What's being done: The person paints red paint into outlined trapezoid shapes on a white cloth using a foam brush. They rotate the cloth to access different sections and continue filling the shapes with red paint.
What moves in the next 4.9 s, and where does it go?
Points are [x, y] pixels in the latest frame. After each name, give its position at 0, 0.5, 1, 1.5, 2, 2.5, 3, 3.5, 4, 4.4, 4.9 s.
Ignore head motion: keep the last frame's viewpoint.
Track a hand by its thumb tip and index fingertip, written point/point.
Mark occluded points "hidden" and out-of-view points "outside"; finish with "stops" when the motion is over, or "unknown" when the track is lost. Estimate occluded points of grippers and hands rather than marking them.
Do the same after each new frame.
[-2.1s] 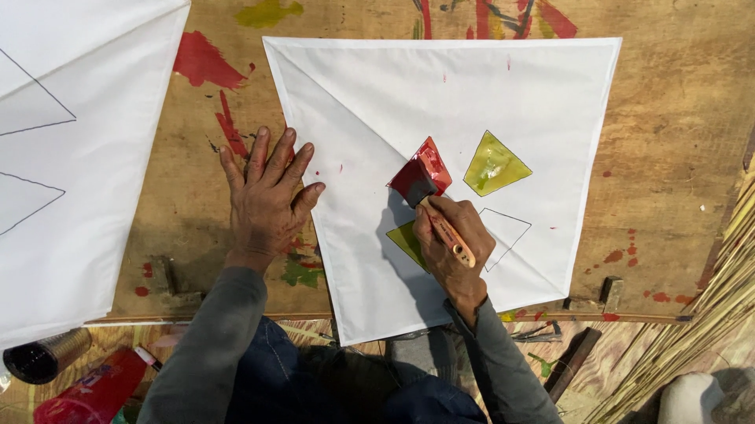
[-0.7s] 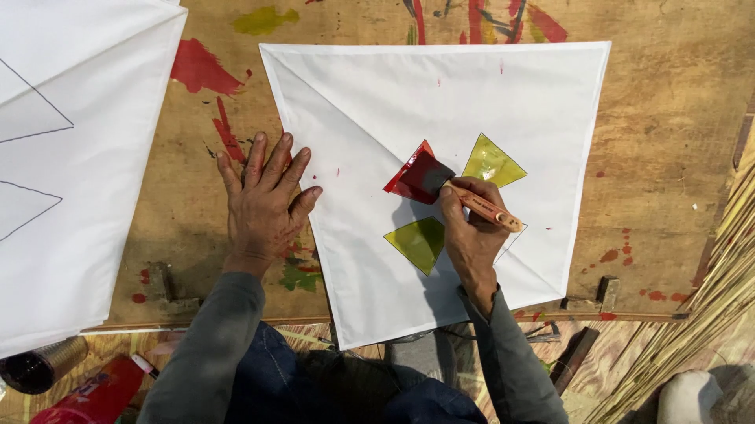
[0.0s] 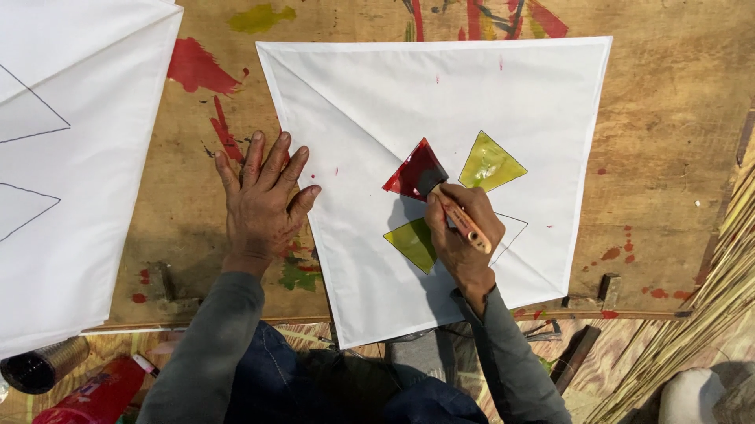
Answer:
foam brush with wooden handle: [442, 200] [438, 211] [449, 217] [468, 211] [456, 213] [462, 196] [459, 186] [459, 182] [464, 182] [460, 181] [471, 202]
right hand: [435, 196]/[442, 186] [429, 206]/[435, 199] [441, 212]/[445, 210] [458, 206]/[463, 201] [448, 206]/[450, 202] [453, 192]/[463, 183] [450, 178]/[458, 174] [447, 173]/[457, 170] [456, 175]/[463, 171] [449, 172]/[459, 169] [451, 195]/[463, 190]

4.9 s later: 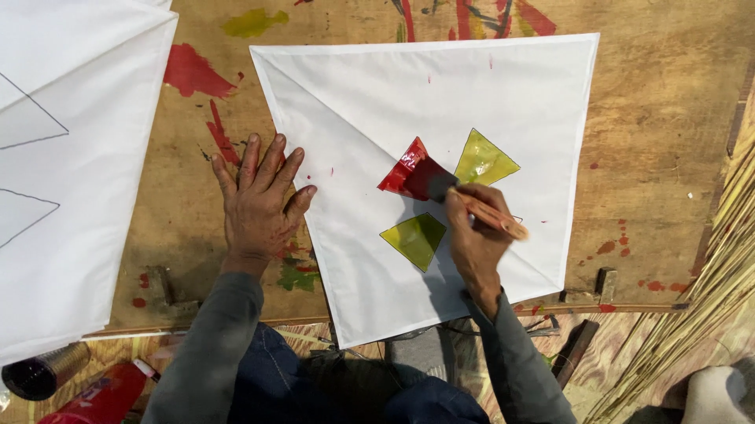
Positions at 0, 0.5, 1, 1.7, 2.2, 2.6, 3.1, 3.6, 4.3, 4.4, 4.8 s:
foam brush with wooden handle: [464, 199] [592, 287] [603, 310] [630, 316] [615, 318] [622, 307] [617, 308] [615, 292] [638, 307] [638, 305] [615, 301]
white cloth with painted trapezoids: [434, 184] [443, 201] [464, 196] [464, 196] [464, 196] [464, 196] [464, 196] [464, 196] [464, 196] [464, 196] [446, 176]
left hand: [316, 185]/[304, 150] [315, 193]/[292, 153] [386, 373]/[375, 345] [349, 353]/[397, 323] [393, 333]/[393, 321] [358, 338]/[370, 333] [367, 343]/[377, 341] [538, 275]/[550, 240] [558, 287]/[579, 239] [551, 296]/[560, 252] [362, 284]/[316, 262]
right hand: [445, 192]/[456, 187] [599, 298]/[604, 290] [610, 316]/[608, 303] [639, 330]/[649, 325] [628, 330]/[627, 327] [636, 320]/[634, 309] [628, 319]/[628, 311] [626, 302]/[621, 287] [650, 321]/[644, 308] [651, 320]/[647, 305] [625, 313]/[621, 299]

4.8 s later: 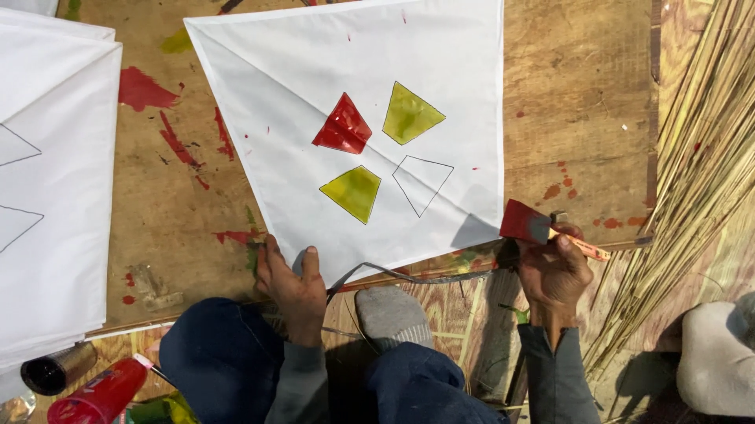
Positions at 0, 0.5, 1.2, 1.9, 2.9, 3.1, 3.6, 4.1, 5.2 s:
foam brush with wooden handle: [551, 233] [542, 238] [493, 202] [428, 178] [411, 174] [411, 175] [408, 173] [409, 174] [409, 188]
white cloth with painted trapezoids: [365, 138] [355, 142] [364, 131] [352, 123] stops
left hand: [312, 250]/[269, 237] [266, 241]/[270, 241] [254, 225]/[249, 219] [271, 204]/[229, 172] [276, 211]/[225, 170] stops
right hand: [560, 242]/[557, 230] [553, 246]/[548, 233] [494, 206]/[497, 196] [414, 174]/[422, 170] [402, 169]/[406, 165] [399, 170]/[404, 166] [397, 168]/[402, 165] [398, 170]/[402, 166] [400, 182]/[405, 179]

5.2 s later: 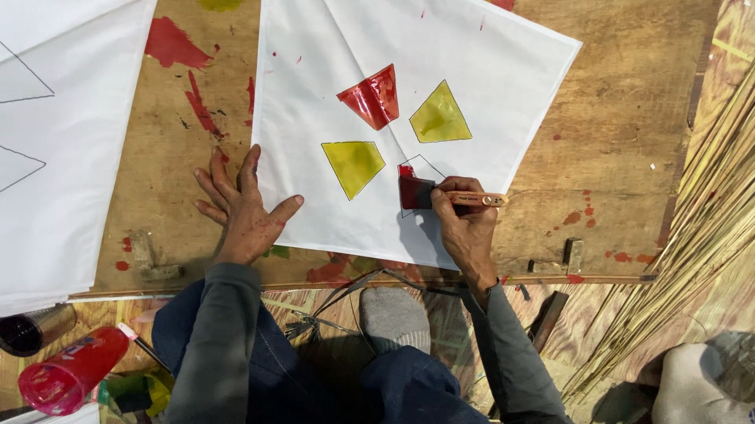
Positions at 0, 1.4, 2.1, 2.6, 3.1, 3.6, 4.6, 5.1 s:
foam brush with wooden handle: [445, 197] [447, 208] [453, 199] [454, 178] [447, 180] [469, 188] [452, 189] [448, 187]
right hand: [436, 189]/[442, 187] [440, 199]/[446, 199] [442, 193]/[453, 189] [445, 170]/[451, 169] [438, 173]/[444, 171] [454, 181]/[464, 179] [439, 181]/[449, 180] [436, 178]/[443, 176]

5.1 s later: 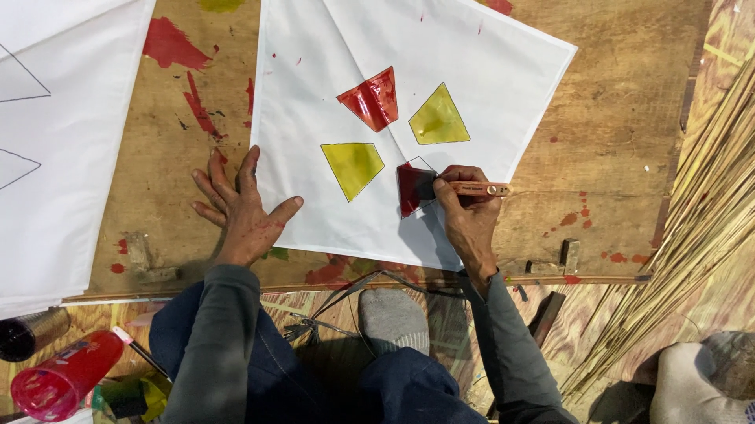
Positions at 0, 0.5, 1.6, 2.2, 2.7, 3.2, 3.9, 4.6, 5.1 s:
foam brush with wooden handle: [448, 187] [451, 186] [495, 229] [562, 234] [568, 230] [558, 206] [523, 129] [514, 123] [517, 119]
white cloth with painted trapezoids: [393, 121] [394, 123] [400, 124] [369, 107] [401, 139] [429, 158] [427, 143] stops
left hand: [302, 200]/[254, 149] [301, 201]/[254, 149] [273, 186]/[247, 175] [313, 254]/[309, 238] [386, 263]/[385, 270] [434, 302]/[442, 315] [321, 173]/[252, 106] [322, 170]/[253, 104] [316, 169]/[280, 112]
right hand: [436, 179]/[443, 176] [439, 179]/[447, 175] [507, 227]/[514, 223] [577, 242]/[581, 225] [577, 248]/[588, 229] [563, 210]/[567, 209] [515, 123]/[527, 119] [506, 118]/[519, 118] [508, 116]/[519, 114]

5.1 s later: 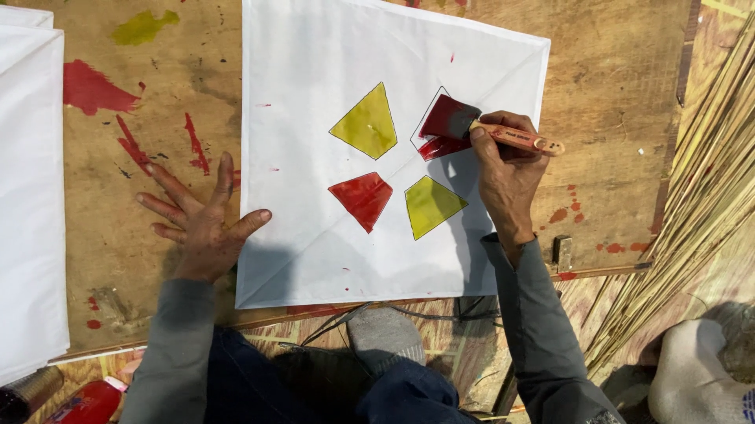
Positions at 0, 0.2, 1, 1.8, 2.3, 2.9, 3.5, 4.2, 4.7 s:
foam brush with wooden handle: [483, 128] [482, 125] [479, 124] [469, 135] [467, 139] [466, 143] [474, 155] [483, 141] [514, 159]
left hand: [271, 208]/[221, 150] [271, 207]/[235, 156] [268, 208]/[240, 159] [267, 207]/[237, 158] [269, 211]/[233, 152] [268, 209]/[236, 156] stops
right hand: [472, 126]/[485, 122] [472, 122]/[485, 121] [471, 122]/[483, 116] [459, 132]/[472, 124] [460, 136]/[471, 127] [458, 140]/[469, 132] [466, 152]/[478, 146] [472, 137]/[486, 130] [506, 160]/[522, 157]

